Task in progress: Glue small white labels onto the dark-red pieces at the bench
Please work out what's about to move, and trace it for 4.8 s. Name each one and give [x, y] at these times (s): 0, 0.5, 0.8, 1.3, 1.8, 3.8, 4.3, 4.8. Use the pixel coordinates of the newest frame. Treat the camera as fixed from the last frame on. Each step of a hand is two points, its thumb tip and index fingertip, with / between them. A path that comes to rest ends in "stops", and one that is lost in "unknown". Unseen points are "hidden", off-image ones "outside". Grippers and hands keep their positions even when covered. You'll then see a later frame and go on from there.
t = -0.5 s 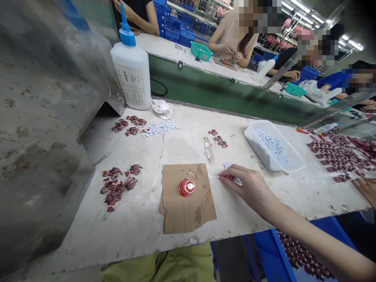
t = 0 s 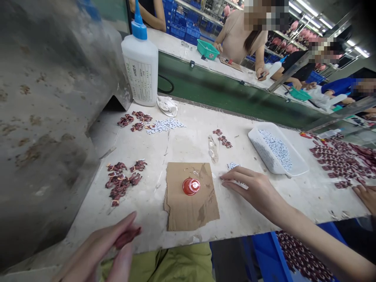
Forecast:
dark-red piece: hidden [161, 214] [164, 212] [178, 209] [188, 211] [212, 134] stops
small white label: [221, 179] [213, 180] [199, 184] [198, 186] [194, 208] hidden hidden hidden
small white label: hidden hidden hidden hidden hidden hidden [227, 177] [199, 185]
right hand: [227, 182]/[222, 181] [216, 181]/[215, 183] [206, 187]/[202, 187] [207, 187]/[201, 189] [201, 214]/[196, 215] [234, 176]/[230, 177] [232, 177]/[228, 180] [206, 187]/[201, 188]

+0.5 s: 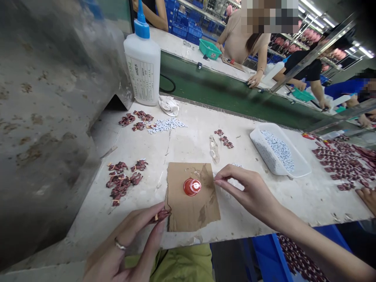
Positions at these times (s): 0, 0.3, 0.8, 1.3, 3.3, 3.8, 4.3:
dark-red piece: [161, 215] [165, 213] [178, 210] [189, 212] [213, 134] stops
small white label: [214, 181] [200, 184] [199, 186] [194, 209] hidden hidden hidden
small white label: hidden hidden hidden hidden hidden [228, 178] [200, 186]
left hand: [157, 223]/[162, 210] [163, 220]/[166, 206] [175, 217]/[180, 208] [183, 219]/[192, 211] unknown
right hand: [217, 182]/[216, 184] [207, 188]/[203, 188] [208, 188]/[202, 190] [202, 216]/[197, 216] [235, 177]/[231, 178] [233, 178]/[229, 180] [207, 188]/[202, 189]

